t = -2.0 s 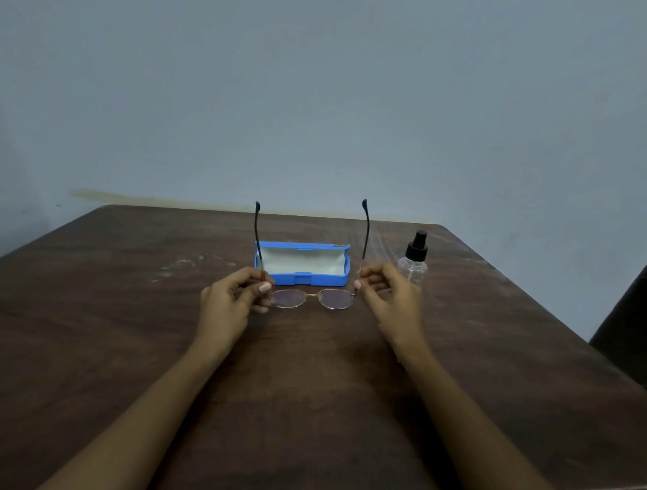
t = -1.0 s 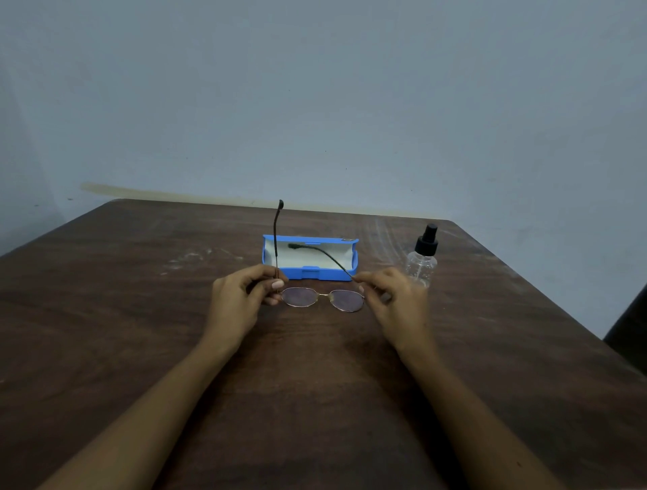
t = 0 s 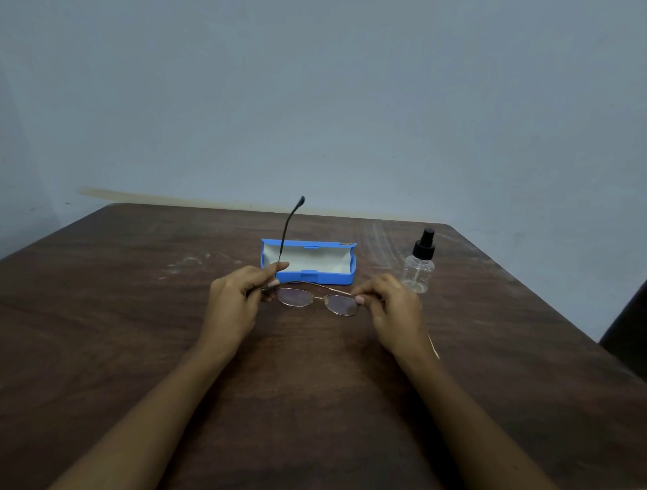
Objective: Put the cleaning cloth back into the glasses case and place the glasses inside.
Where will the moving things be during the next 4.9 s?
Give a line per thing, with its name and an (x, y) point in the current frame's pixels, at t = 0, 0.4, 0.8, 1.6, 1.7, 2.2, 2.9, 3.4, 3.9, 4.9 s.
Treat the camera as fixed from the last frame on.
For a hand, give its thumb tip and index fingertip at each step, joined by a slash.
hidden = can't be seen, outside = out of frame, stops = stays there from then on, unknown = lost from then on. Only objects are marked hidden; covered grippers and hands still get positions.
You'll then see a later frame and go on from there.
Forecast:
thin metal-framed glasses: (318, 298) (321, 294) (317, 293) (311, 293) (310, 292) (308, 293) (310, 303) (310, 308) stops
left hand: (252, 287)/(281, 257) (258, 286)/(291, 270) (274, 284)/(268, 282) (262, 290)/(272, 286) (260, 289)/(271, 285) (266, 283)/(266, 290) (267, 295)/(270, 300) (264, 304)/(267, 307) (265, 288)/(265, 299) (440, 353)/(419, 330)
right hand: (362, 296)/(355, 295) (365, 293)/(359, 288) (361, 289)/(364, 270) (353, 295)/(354, 279) (351, 296)/(353, 282) (349, 297)/(348, 294) (352, 305)/(352, 303) (354, 307)/(352, 306) (357, 300)/(353, 302) (438, 319)/(422, 313)

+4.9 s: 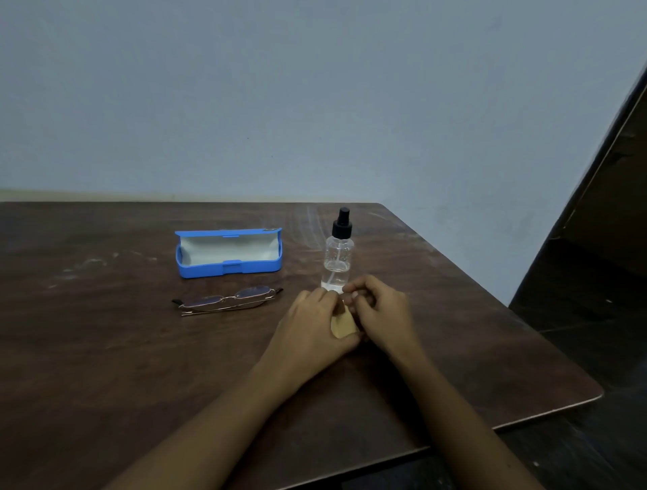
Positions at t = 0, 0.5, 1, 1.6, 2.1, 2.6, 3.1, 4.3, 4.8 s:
yellow cleaning cloth: (344, 323) (343, 321) (335, 312) (285, 280) (223, 250) (223, 253) stops
left hand: (359, 327)/(341, 308) (347, 316)/(339, 312) (320, 278)/(324, 289) (256, 245)/(256, 252) (194, 236)/(195, 238) (188, 244)/(168, 245) (187, 245)/(185, 234) (190, 250)/(191, 238) (190, 249)/(190, 243)
right hand: (359, 295)/(344, 291) (362, 306)/(338, 299) (341, 310)/(331, 293) (315, 287)/(309, 273) (257, 257)/(268, 242) (272, 244)/(279, 239) (275, 245)/(269, 241) (272, 255)/(267, 257) (270, 254)/(260, 246)

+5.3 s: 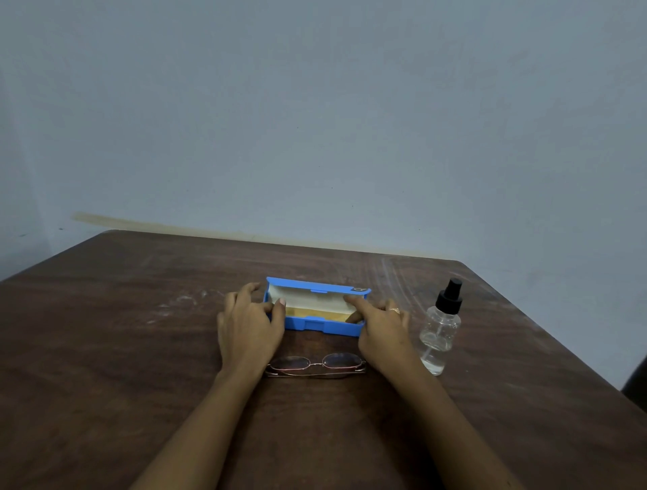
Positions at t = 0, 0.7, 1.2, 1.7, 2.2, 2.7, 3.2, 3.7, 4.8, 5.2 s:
thin metal-framed glasses: (316, 365) (316, 365) (316, 365) (316, 362) (316, 329) (337, 322) (346, 318) (360, 331) (319, 329) (312, 319)
left hand: (280, 299)/(277, 310) (270, 306)/(272, 301) (275, 338)/(250, 356) (273, 376)/(269, 376) (276, 345)/(273, 354) (302, 349)/(295, 368) (268, 309)/(275, 335) (289, 353)/(303, 326) (264, 329)/(273, 323) (263, 312)/(269, 304)
right hand: (369, 321)/(347, 285) (375, 319)/(357, 299) (380, 362)/(363, 340) (364, 367)/(361, 341) (368, 340)/(368, 333) (339, 335)/(332, 346) (372, 325)/(360, 325) (377, 324)/(385, 322) (375, 338)/(366, 330) (368, 320)/(357, 314)

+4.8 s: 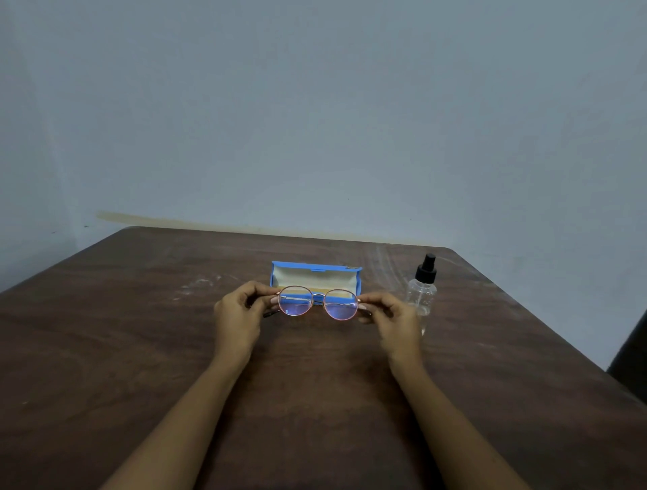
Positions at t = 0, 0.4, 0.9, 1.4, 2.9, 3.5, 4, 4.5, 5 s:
thin metal-framed glasses: (318, 301) (313, 293) (315, 284) (315, 280) (315, 285) (314, 287) (315, 286) (315, 285) hidden
left hand: (272, 298)/(280, 293) (271, 287)/(275, 281) (277, 278)/(279, 271) (278, 272)/(277, 266) (281, 277)/(282, 269) (283, 279)/(283, 277) (282, 280)/(284, 276) (271, 252)/(277, 246) (285, 268)/(281, 272)
right hand: (365, 305)/(357, 299) (360, 293)/(351, 288) (357, 284)/(351, 280) (352, 278)/(350, 275) (348, 286)/(345, 283) (349, 285)/(345, 282) (354, 280)/(343, 277) (360, 259)/(356, 250) (351, 276)/(350, 275)

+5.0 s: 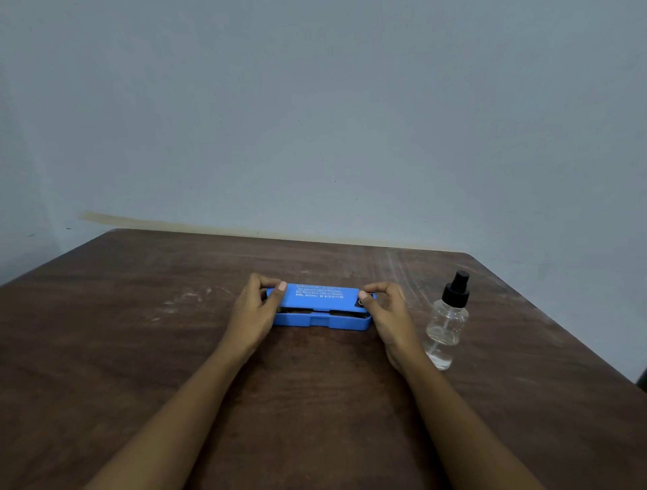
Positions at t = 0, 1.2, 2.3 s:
left hand: (283, 283)/(280, 287) (287, 295)/(281, 280) (281, 304)/(264, 287)
right hand: (361, 292)/(360, 291) (361, 300)/(351, 287) (375, 311)/(375, 302)

